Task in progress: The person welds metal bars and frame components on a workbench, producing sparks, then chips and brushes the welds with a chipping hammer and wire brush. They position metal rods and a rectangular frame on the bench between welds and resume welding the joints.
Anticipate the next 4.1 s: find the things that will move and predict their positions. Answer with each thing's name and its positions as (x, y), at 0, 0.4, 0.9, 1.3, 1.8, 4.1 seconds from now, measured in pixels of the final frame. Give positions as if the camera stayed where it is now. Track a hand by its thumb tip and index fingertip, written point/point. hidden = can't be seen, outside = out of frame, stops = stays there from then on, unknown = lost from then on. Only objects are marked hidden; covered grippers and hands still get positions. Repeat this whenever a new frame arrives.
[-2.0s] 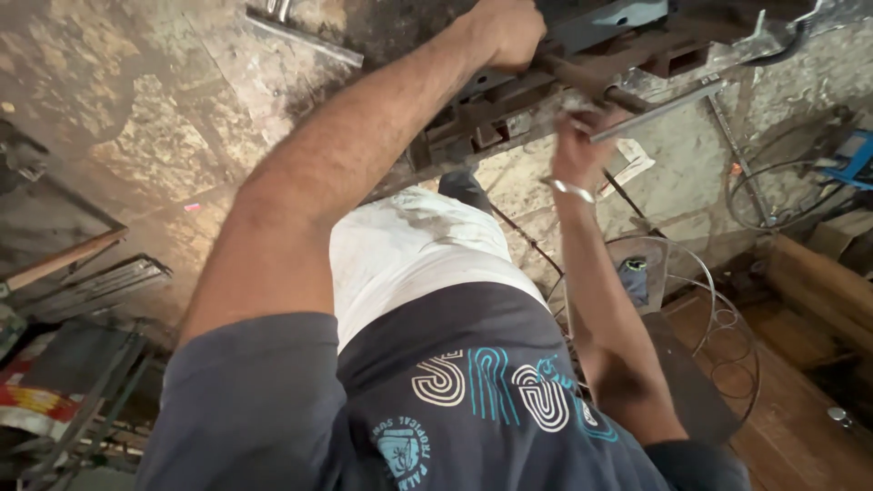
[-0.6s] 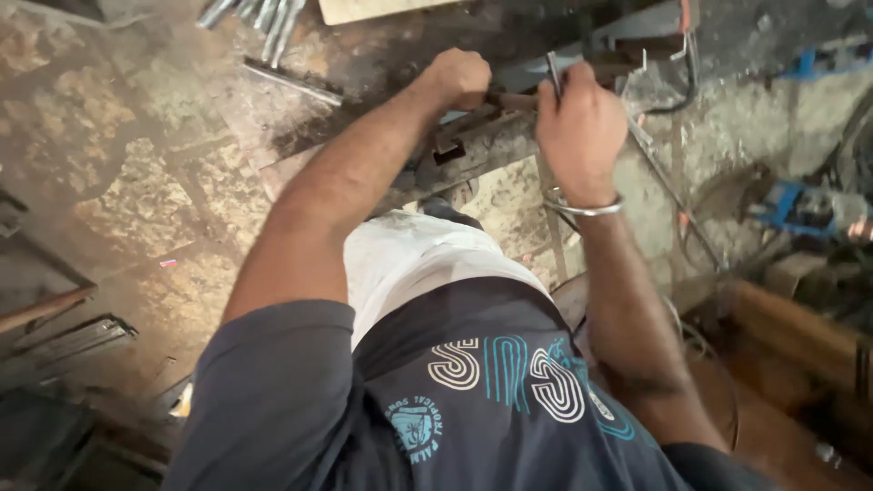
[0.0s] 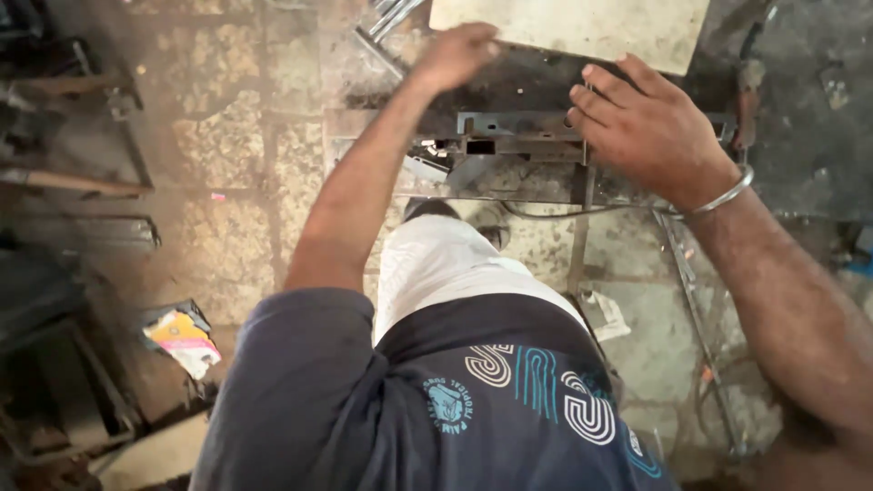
steel rod: (587, 120) (450, 163) stops
steel rod: (381, 52) (331, 47) (259, 82) (477, 175) (499, 103) (500, 106)
small dark metal piece: hidden hidden (622, 189) (614, 159) (618, 226) (527, 103)
left hand: (493, 51)/(493, 34) (344, 59)/(341, 59) (263, 75)/(267, 73) (475, 176)/(467, 154) (506, 109)/(501, 88) (514, 122)/(501, 96)
right hand: (598, 141)/(576, 111) (510, 169)/(498, 118) (605, 202)/(624, 192) (595, 165)/(633, 155) (614, 217)/(626, 202) (506, 108)/(535, 67)

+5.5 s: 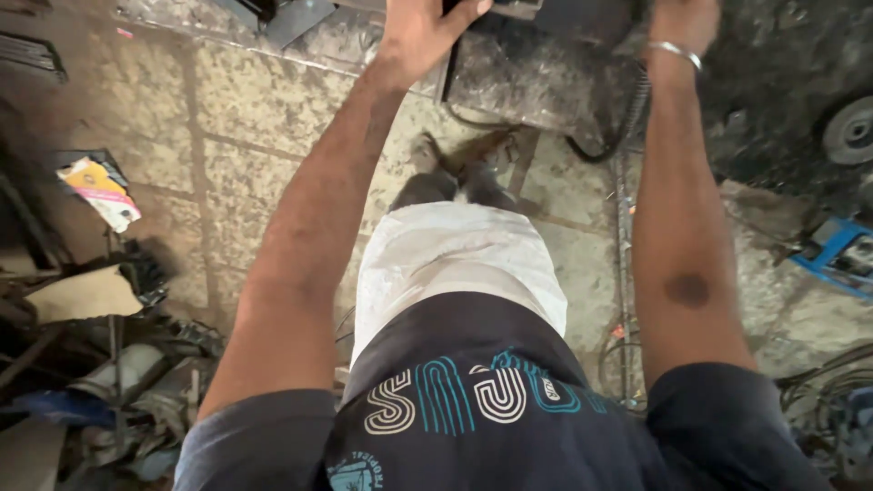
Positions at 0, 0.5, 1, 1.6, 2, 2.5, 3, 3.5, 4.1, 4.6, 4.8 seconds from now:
MIG welding torch: hidden (611, 118) (657, 166) (387, 100) (201, 232) (230, 140) (254, 64) (313, 51) (293, 68) (288, 107) (288, 103)
long yellow screwdriver with green handle: hidden hidden hidden hidden outside outside outside (595, 160) (555, 62) (373, 3) outside
right hand: outside (598, 151)/(599, 148) (623, 198)/(601, 192) outside outside outside outside (680, 44)/(657, 73) (562, 91)/(538, 95) (370, 11)/outside outside

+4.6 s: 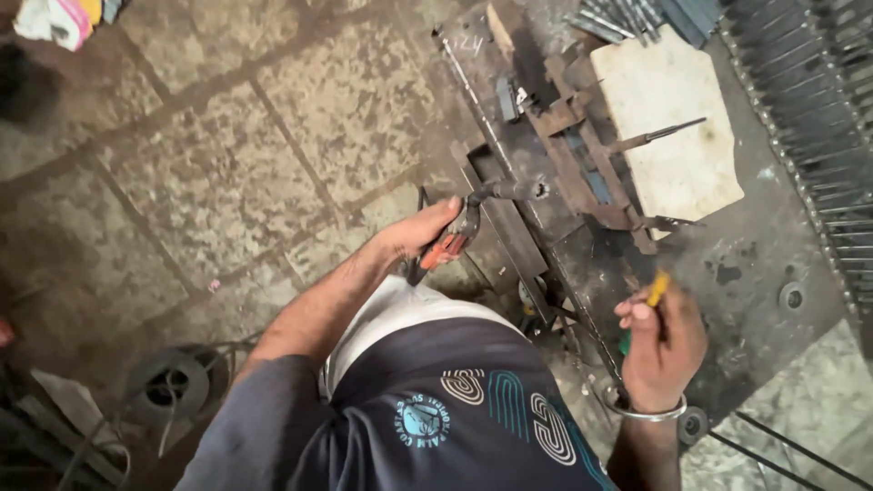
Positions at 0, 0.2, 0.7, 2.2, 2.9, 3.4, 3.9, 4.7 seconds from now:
MIG welding torch: (468, 213) (471, 211) (474, 206) (452, 195) (456, 190) (458, 185) (453, 174) (462, 198)
long yellow screwdriver with green handle: (649, 303) (662, 300) (698, 318) (652, 281) (671, 296) (646, 277) (612, 255) (695, 340)
left hand: (454, 201)/(459, 243) (454, 201)/(466, 240) (455, 199)/(457, 244) (433, 194)/(446, 239) (434, 194)/(445, 222) (449, 190)/(453, 210) (441, 177)/(450, 206) (442, 213)/(467, 217)
right hand: (641, 300)/(654, 269) (648, 295)/(661, 261) (672, 299)/(648, 267) (635, 259)/(619, 223) (644, 289)/(623, 251) (611, 241)/(609, 217) (596, 226)/(599, 215) (666, 313)/(663, 271)

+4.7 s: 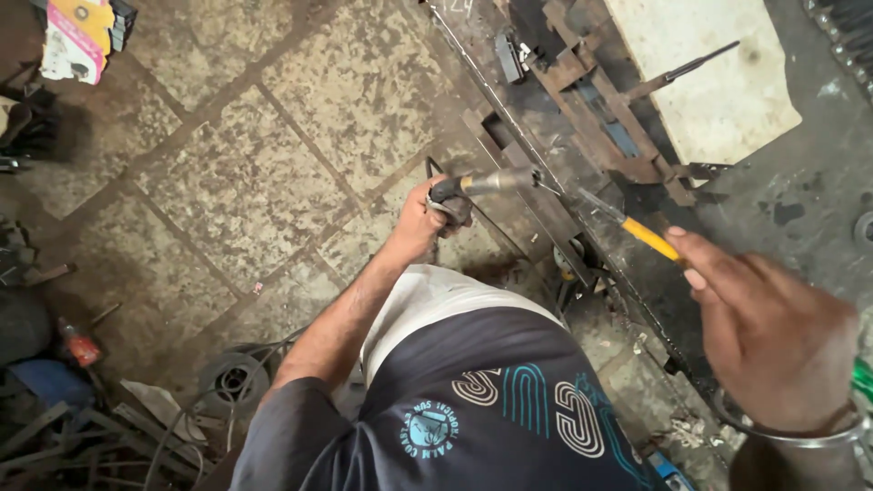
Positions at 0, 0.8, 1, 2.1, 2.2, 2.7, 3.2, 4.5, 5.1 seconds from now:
MIG welding torch: (447, 194) (467, 202) (466, 182) (448, 182) (450, 182) (433, 169) (429, 159) (431, 174) (443, 182)
long yellow screwdriver with green handle: (737, 292) (743, 283) (662, 251) (719, 246) (720, 245) (649, 218) (634, 203) (648, 206) (657, 256)
left hand: (433, 220)/(458, 208) (485, 225)/(465, 211) (477, 204)/(453, 203) (422, 196)/(454, 228) (427, 197)/(454, 228) (420, 175)/(434, 215) (417, 163)/(440, 198) (417, 177)/(429, 217) (424, 188)/(442, 223)
right hand: (698, 269)/(685, 228) (682, 257)/(669, 213) (627, 205)/(627, 181) (655, 231)/(656, 203) (653, 226)/(653, 204) (596, 193)/(590, 179) (587, 173)/(588, 160) (626, 203)/(625, 187) (608, 233)/(597, 200)

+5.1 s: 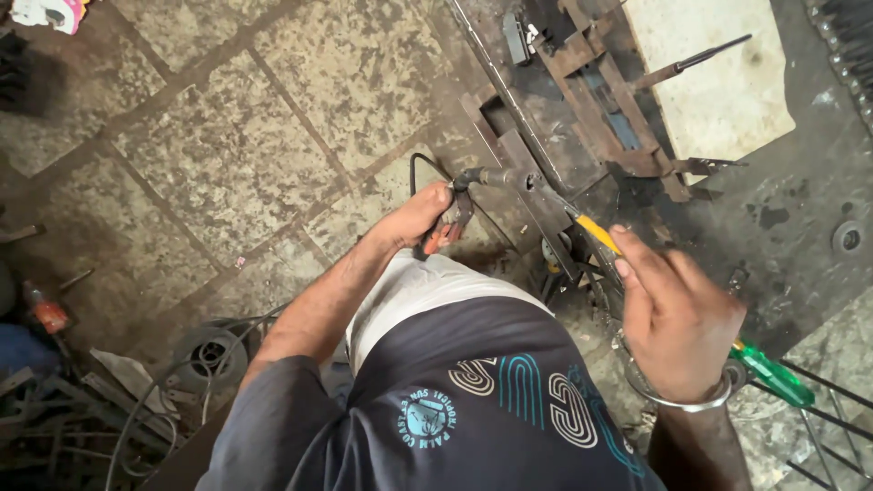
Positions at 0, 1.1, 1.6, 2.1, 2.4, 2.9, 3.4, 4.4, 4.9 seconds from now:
MIG welding torch: (461, 188) (449, 179) (451, 183) (462, 182) (466, 191) (455, 171) (460, 171) (450, 162) (479, 183)
long yellow screwdriver with green handle: (668, 292) (653, 275) (624, 261) (718, 300) (708, 312) (670, 282) (672, 299) (676, 272) (544, 269)
left hand: (444, 191)/(453, 229) (435, 187)/(449, 226) (433, 195)/(459, 230) (441, 195)/(455, 212) (464, 209)/(461, 198) (434, 177)/(452, 202) (441, 178)/(456, 214) (430, 175)/(453, 210) (480, 205)/(459, 185)
right hand: (623, 263)/(619, 229) (604, 230)/(600, 198) (604, 233)/(602, 210) (692, 300)/(672, 256) (682, 325)/(668, 272) (646, 271)/(621, 255) (620, 262)/(621, 235) (650, 244)/(660, 226) (526, 253)/(534, 252)

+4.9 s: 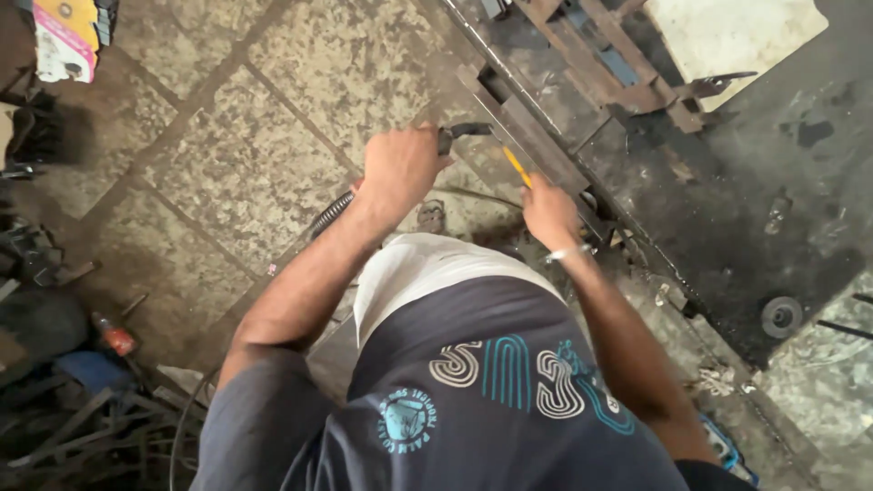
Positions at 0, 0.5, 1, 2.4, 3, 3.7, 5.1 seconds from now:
MIG welding torch: (442, 139) (441, 153) (419, 117) (432, 149) (419, 127) (494, 167) (664, 378)
long yellow screwdriver with green handle: (546, 205) (549, 196) (635, 225) (626, 173) stops
left hand: (451, 163)/(422, 149) (451, 176)/(424, 163) (399, 126)/(413, 171) (423, 152)/(432, 184) (422, 139)/(430, 133) (487, 177)/(483, 206) (569, 258)/(584, 222)
right hand: (523, 192)/(532, 188) (526, 173)/(535, 162) (626, 206)/(632, 201) (499, 153)/(495, 98) (555, 166)/(548, 157) (540, 180)/(540, 155) (668, 383)/(639, 373)

